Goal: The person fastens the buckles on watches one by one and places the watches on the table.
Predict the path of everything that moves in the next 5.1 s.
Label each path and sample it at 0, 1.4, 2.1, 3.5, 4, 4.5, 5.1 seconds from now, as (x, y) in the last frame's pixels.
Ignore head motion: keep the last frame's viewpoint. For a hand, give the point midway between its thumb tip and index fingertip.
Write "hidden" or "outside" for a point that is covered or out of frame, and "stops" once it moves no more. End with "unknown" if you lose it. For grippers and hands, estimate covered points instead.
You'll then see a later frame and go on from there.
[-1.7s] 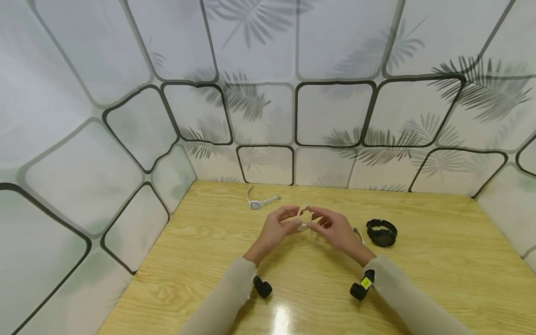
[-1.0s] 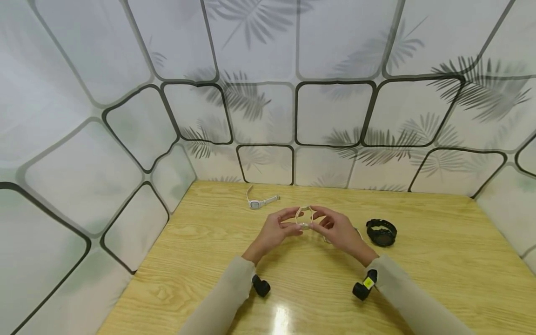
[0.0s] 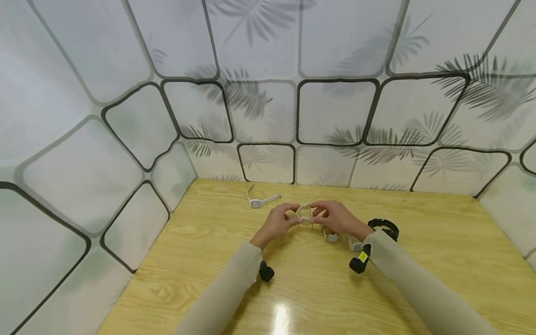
left hand: (302, 212) (299, 216) (296, 215) (260, 201) (259, 202) (260, 205) (266, 201)
right hand: (308, 213) (306, 215) (305, 214) (288, 205) (290, 206) stops

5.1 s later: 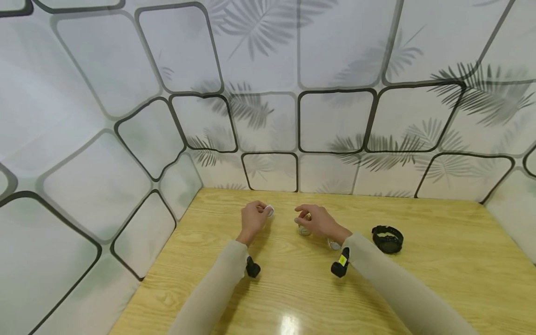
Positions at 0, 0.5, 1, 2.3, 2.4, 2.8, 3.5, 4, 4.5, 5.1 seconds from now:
white strap watch: (269, 211) (276, 204) (286, 200) (293, 212) (292, 213) (292, 218) (294, 225) stops
left hand: (269, 208) (274, 201) (282, 194) (287, 208) (287, 209) (284, 209) (284, 208) (281, 203) (282, 203) (289, 209)
right hand: (294, 215) (293, 213) (294, 205) (305, 197) (304, 198) (302, 200) (301, 207) (300, 208) (302, 207) (298, 211)

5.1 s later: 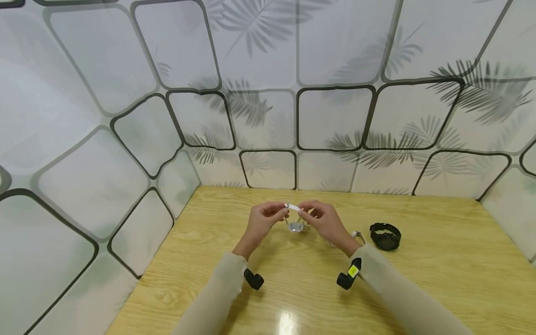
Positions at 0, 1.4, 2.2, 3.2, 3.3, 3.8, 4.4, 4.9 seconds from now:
left hand: (287, 207) (288, 209) (296, 214) (298, 214) (297, 215) (300, 219) stops

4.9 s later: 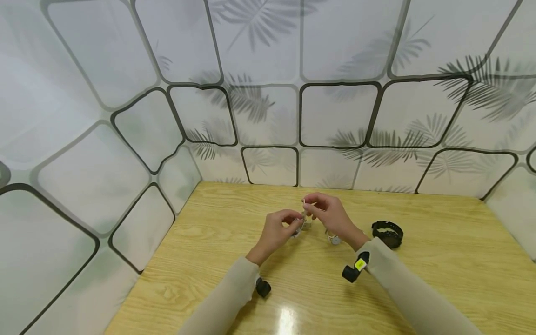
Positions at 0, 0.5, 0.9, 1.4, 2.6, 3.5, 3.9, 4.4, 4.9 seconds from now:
white strap watch: (297, 226) (298, 225) (296, 225) (296, 224) (295, 220) (299, 222) (300, 224) (301, 225) (292, 216)
left hand: (303, 218) (302, 216) (299, 216) (297, 218) (293, 212) (294, 213) (293, 213) (292, 215) (284, 206)
right hand: (303, 203) (303, 207) (303, 206) (303, 210) (301, 208) (300, 210) (301, 212) (300, 213) (297, 213)

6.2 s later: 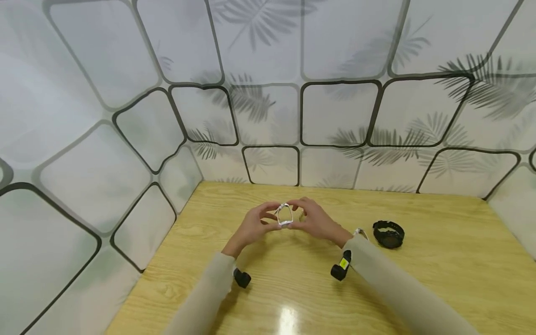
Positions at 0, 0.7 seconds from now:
white strap watch: (285, 215) (272, 214)
left hand: (281, 215) (269, 213)
right hand: (286, 214) (273, 214)

